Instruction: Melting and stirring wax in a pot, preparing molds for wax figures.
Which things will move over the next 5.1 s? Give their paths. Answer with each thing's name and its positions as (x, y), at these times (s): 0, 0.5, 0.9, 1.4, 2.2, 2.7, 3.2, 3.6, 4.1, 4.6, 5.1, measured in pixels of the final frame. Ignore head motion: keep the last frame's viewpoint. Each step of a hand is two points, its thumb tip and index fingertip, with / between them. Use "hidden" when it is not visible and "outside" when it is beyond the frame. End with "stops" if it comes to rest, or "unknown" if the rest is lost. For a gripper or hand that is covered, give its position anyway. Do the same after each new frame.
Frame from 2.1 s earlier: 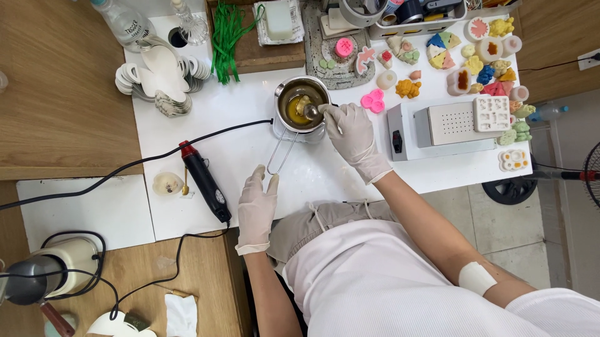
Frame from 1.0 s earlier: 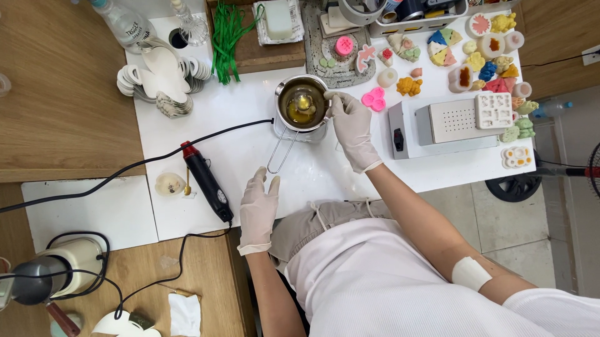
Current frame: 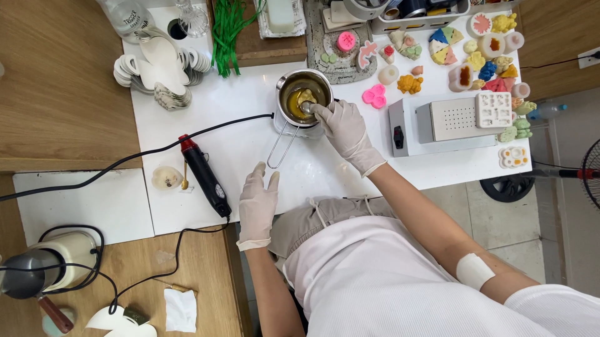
metal spoon: (312, 109) (318, 107) (317, 107) (326, 89) (311, 108) (315, 108) (323, 91) (324, 92) (315, 107) (314, 112) (323, 89)
right hand: (320, 117)/(315, 106) (331, 101)/(328, 100) (334, 99)/(326, 102) (340, 90)/(335, 83) (319, 121)/(309, 107) (330, 102)/(323, 103) (338, 90)/(332, 84) (336, 104)/(329, 89) (322, 118)/(318, 107) (330, 105)/(322, 108) (340, 91)/(334, 85)

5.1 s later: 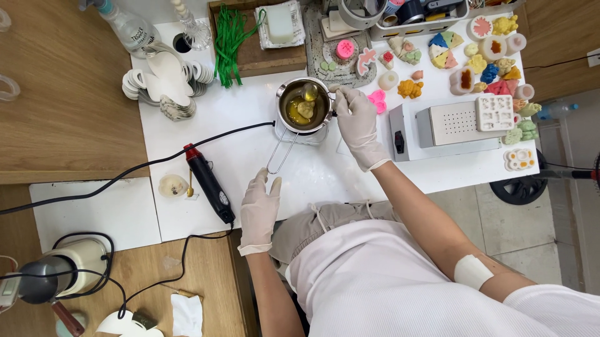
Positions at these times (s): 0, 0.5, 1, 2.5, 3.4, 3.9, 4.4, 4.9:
metal spoon: (322, 93) (319, 104) (311, 111) (322, 108) (324, 112) (322, 113) (321, 125) (329, 104)
left hand: (278, 181)/(264, 171) (269, 172)/(253, 159) (286, 157)/(272, 140) (303, 180)/(271, 169) (298, 164)/(288, 135) (297, 163)/(280, 145) stops
right hand: (338, 94)/(332, 88) (330, 122)/(320, 104) (323, 127)/(316, 108) (330, 114)/(318, 99) (334, 114)/(328, 107) (335, 127)/(326, 113) (333, 117)/(325, 121) (346, 102)/(339, 99)

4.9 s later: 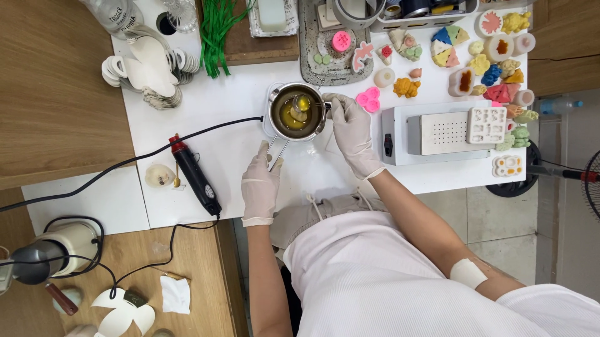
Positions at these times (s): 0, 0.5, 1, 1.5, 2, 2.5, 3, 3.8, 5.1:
metal spoon: (315, 103) (311, 110) (307, 116) (308, 122) (313, 112) (313, 105) (305, 122) (314, 116) (308, 123)
right hand: (333, 102)/(326, 97) (323, 127)/(313, 111) (319, 134)/(310, 118) (321, 117)/(314, 118) (331, 112)/(322, 109) (330, 122)/(322, 109) (316, 134)/(309, 121) (331, 114)/(321, 112) (322, 122)/(317, 120)

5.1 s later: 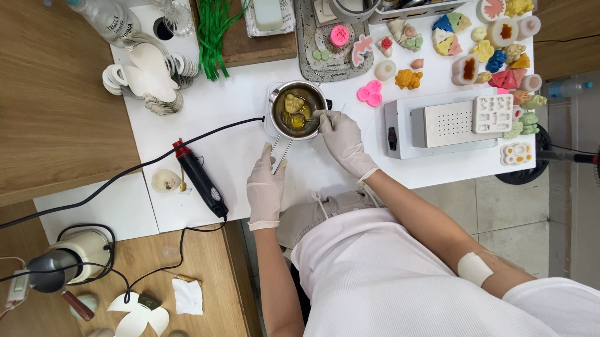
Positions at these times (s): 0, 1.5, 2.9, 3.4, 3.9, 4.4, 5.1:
metal spoon: (308, 119) (306, 118) (315, 110) (308, 115) (307, 116) (315, 96) (308, 119)
right hand: (322, 116)/(317, 115) (320, 132)/(311, 119) (330, 123)/(319, 109) (321, 130)/(314, 117) (326, 115)/(316, 114) (334, 111)/(326, 97) (322, 132)/(313, 119)

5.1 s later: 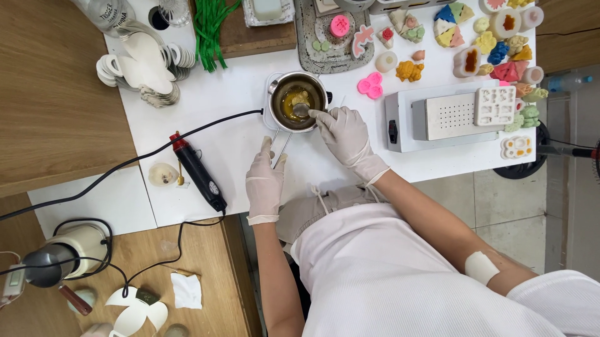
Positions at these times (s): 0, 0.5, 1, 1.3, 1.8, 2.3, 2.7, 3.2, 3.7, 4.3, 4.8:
metal spoon: (307, 111) (311, 111) (313, 101) (317, 87) (309, 115) (308, 113) (318, 99) (322, 97) (314, 104) (309, 93) (301, 81)
left hand: (284, 158)/(267, 138) (284, 158)/(267, 140) (284, 158)/(268, 140) (284, 158)/(268, 140) (284, 161)/(268, 142) (285, 161)/(271, 143) (287, 162)/(273, 144) (289, 157)/(272, 140) (287, 156)/(274, 144) (279, 157)/(262, 140) (309, 160)/(307, 145)
right hand: (321, 125)/(312, 112) (322, 107)/(316, 108) (331, 98)/(322, 97) (335, 103)/(326, 87) (324, 131)/(315, 116) (320, 113)/(313, 111) (337, 100)/(326, 98) (341, 113)/(329, 99) (325, 116)/(316, 101) (313, 103)/(315, 82) (393, 170)/(393, 154)

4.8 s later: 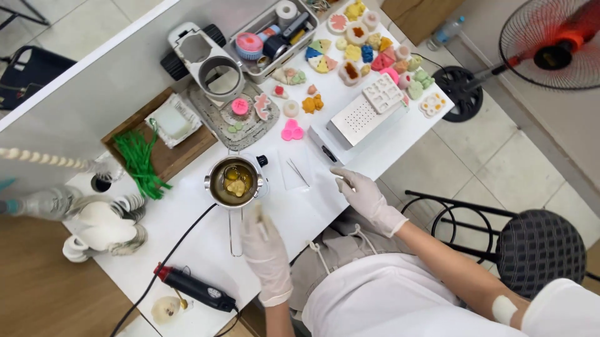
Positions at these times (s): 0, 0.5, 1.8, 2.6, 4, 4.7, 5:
pink three-cavity silicone mold: (292, 130) (292, 130) (292, 130) (296, 122) (391, 136) (398, 118) (399, 117)
left hand: (265, 216)/(258, 205) (314, 196)/(295, 177) (296, 153)/(277, 149) (298, 132)/(285, 123) (290, 131)/(282, 128) (290, 132)/(288, 133) (291, 129)/(287, 134)
right hand: (339, 183)/(332, 170) (382, 223)/(378, 209) (425, 87)/(412, 80) (391, 97)/(378, 91) (396, 129)/(389, 133) (403, 111)/(393, 114) (403, 112)/(395, 113)

